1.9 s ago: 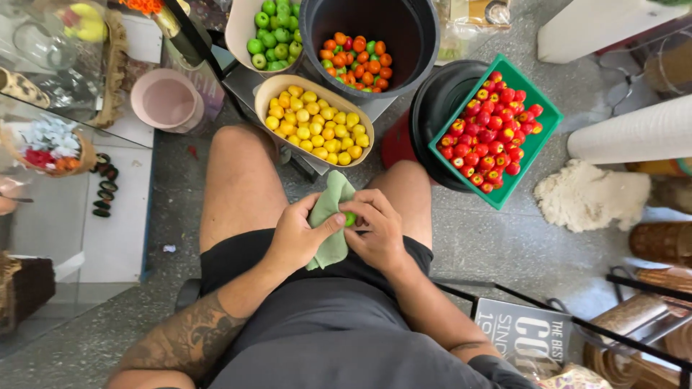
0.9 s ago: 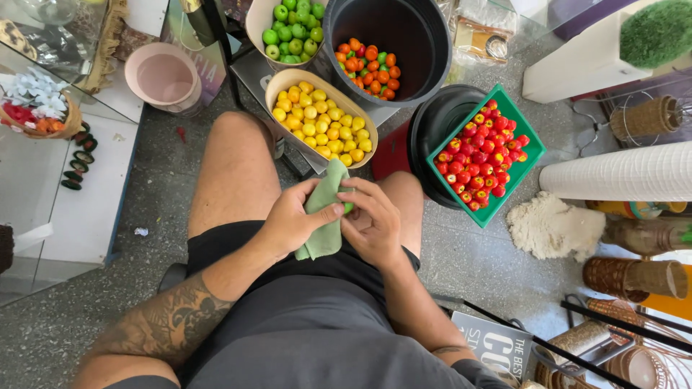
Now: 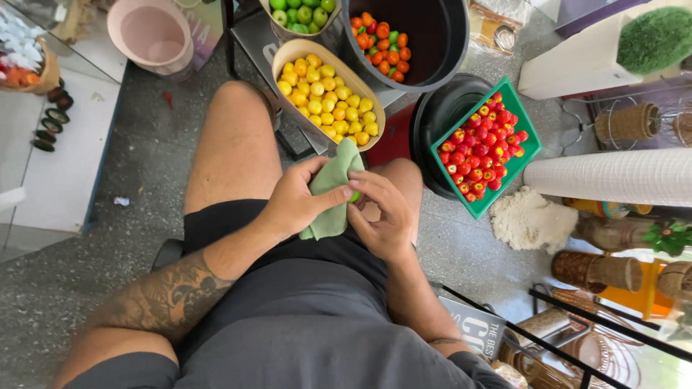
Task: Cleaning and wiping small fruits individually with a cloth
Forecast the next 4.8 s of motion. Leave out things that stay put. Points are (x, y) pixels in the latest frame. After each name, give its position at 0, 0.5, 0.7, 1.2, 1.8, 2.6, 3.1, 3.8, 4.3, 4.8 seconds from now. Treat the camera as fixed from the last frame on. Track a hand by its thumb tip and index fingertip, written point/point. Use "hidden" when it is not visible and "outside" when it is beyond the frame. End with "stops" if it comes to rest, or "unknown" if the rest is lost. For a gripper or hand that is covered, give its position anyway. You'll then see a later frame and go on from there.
light green cloth: (332, 190) (310, 179) (303, 174) (286, 150) (308, 149) (322, 159) (330, 158) (309, 152) (321, 166) (330, 177)
small bright green fruit: (354, 196) (328, 182) (316, 166) (314, 14) hidden hidden hidden hidden hidden hidden
small yellow-green apple: hidden hidden hidden hidden hidden hidden hidden (380, 18) (348, 139) (359, 151)
left hand: (356, 190)/(347, 172) (330, 178)/(321, 156) (325, 175)/(318, 156) (295, 135)/(291, 140) (314, 142)/(315, 139) (299, 128)/(345, 144) (306, 128)/(355, 143) (282, 123)/(333, 133) (320, 150)/(333, 149) (340, 161)/(344, 150)
right hand: (347, 198)/(350, 181) (325, 180)/(321, 164) (309, 168)/(307, 150) (312, 36)/outside (386, 161)/(394, 153) (370, 179)/(379, 169) (395, 29)/(392, 34) (371, 30)/(386, 14) (344, 150)/(349, 129) (353, 158)/(360, 141)

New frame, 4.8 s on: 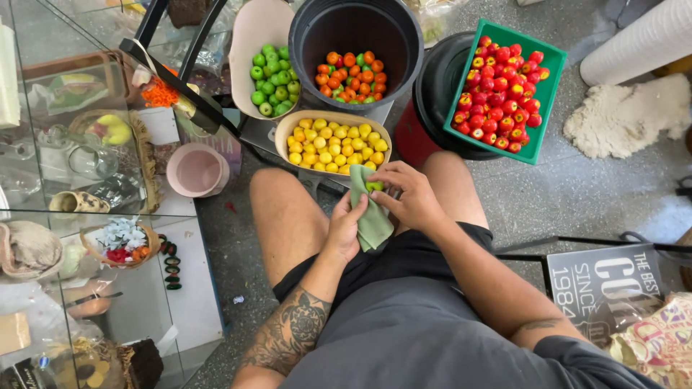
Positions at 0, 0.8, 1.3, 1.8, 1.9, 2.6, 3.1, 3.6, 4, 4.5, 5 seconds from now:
light green cloth: (369, 212) (345, 208) (343, 206) (341, 206) (343, 206) (343, 201) (345, 199) (341, 192) (334, 190) (335, 189) (340, 195)
small yellow-green apple: (374, 185) (358, 193) (354, 194) (349, 199) (351, 192) (350, 198) (354, 195) (349, 196) stops
left hand: (368, 195)/(368, 183) (351, 193)/(340, 186) (349, 192)/(337, 184) (325, 188)/(336, 181) (331, 190)/(341, 187) (348, 202)/(343, 193) (350, 199)/(341, 186) (351, 199)/(342, 185) (347, 198)/(321, 180) (339, 194)/(334, 183) (343, 198)/(338, 189)
right hand: (373, 193)/(370, 177) (353, 199)/(345, 189) (352, 199)/(343, 189) (346, 203)/(339, 192) (349, 199)/(343, 188) (349, 204)/(339, 191) (353, 201)/(343, 189) (351, 202)/(341, 190) (347, 200)/(337, 190) (346, 198)/(335, 194) (349, 203)/(336, 189)

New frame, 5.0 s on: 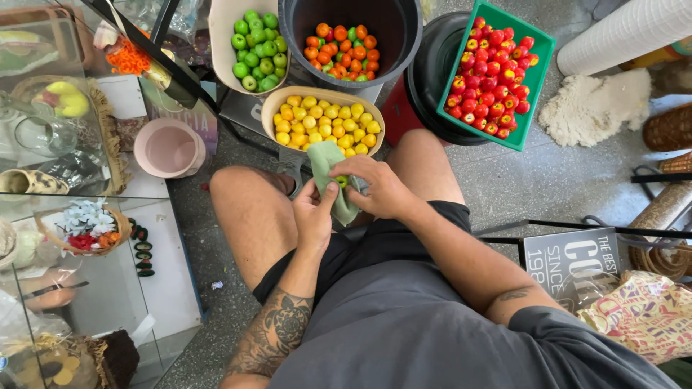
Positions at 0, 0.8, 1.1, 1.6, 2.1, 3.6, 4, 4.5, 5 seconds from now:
light green cloth: (330, 179) (330, 183) (328, 182) (318, 188) (338, 175) (314, 187) (302, 193) (312, 191) (336, 182)
small yellow-green apple: (342, 182) (341, 182) (336, 190) (327, 194) (342, 186) (322, 185) (309, 193) (320, 190) (348, 180)
left hand: (333, 183)/(327, 173) (331, 182)/(328, 175) (328, 182)/(326, 174) (327, 187)/(315, 176) (342, 174)/(340, 164) (323, 186)/(312, 178) (308, 192)/(300, 185) (318, 189)/(312, 182) (341, 182)/(336, 176)
right hand: (343, 187)/(329, 174) (334, 192)/(334, 175) (334, 198)/(328, 182) (329, 199)/(319, 192) (343, 189)/(335, 181) (322, 194)/(313, 176) (308, 203)/(297, 186) (320, 199)/(310, 182) (347, 186)/(343, 170)

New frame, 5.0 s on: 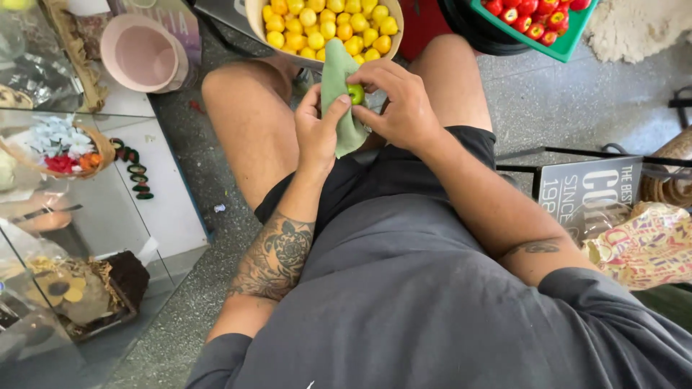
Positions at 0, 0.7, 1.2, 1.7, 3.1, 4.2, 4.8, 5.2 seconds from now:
light green cloth: (339, 97) (356, 92) (333, 101) (301, 112) (328, 102) (342, 102) (322, 96) (298, 110)
small yellow-green apple: (355, 94) (372, 95) (347, 105) (308, 114) (349, 99) (358, 94) (327, 103) (311, 37)
left hand: (346, 97)/(340, 89) (363, 93)/(356, 88) (340, 103)/(332, 96) (308, 113)/(299, 105) (338, 100)/(330, 90) (352, 95)/(337, 88) (330, 89)/(323, 88) (289, 101)/(294, 102)
right hand: (353, 102)/(349, 81) (378, 107)/(363, 82) (344, 113)/(340, 88) (312, 120)/(300, 100) (349, 112)/(332, 86) (357, 106)/(348, 82) (325, 111)/(323, 89) (311, 49)/(311, 27)

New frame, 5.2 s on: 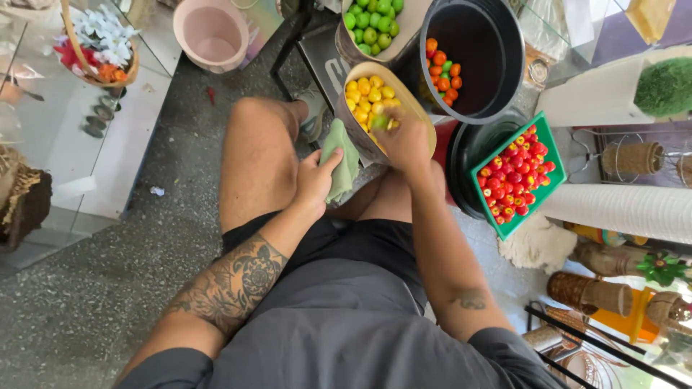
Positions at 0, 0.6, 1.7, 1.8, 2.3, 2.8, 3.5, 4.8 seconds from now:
light green cloth: (339, 160) (343, 169) (391, 183) (392, 183) (384, 179) (375, 177) (364, 175) (352, 160)
left hand: (340, 149)/(339, 152) (347, 157)/(344, 163) (406, 183)/(395, 180) (407, 182)/(395, 181) (397, 176)/(388, 177) (387, 173)/(379, 174) (376, 170)/(369, 171) (354, 151)/(357, 155)
right hand: (376, 129)/(385, 116) (358, 175)/(360, 169) (379, 196)/(383, 197) (377, 196)/(381, 198) (372, 193)/(377, 195) (365, 190)/(371, 193) (357, 189)/(362, 191) unknown

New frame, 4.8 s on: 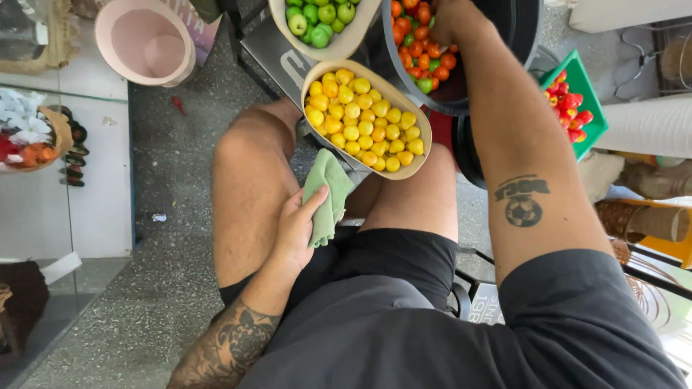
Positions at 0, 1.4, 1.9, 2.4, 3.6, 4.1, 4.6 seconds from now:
light green cloth: (327, 194) (393, 299) (419, 353) outside (405, 281) (358, 205) (361, 206)
small bright green fruit: hidden (432, 345) outside outside (426, 314) (378, 226) (385, 229)
left hand: (326, 187)/(333, 184) (404, 312)/(395, 287) (425, 370)/(416, 343) outside (411, 291)/(403, 281) (364, 211)/(361, 200) (367, 211)/(366, 198)

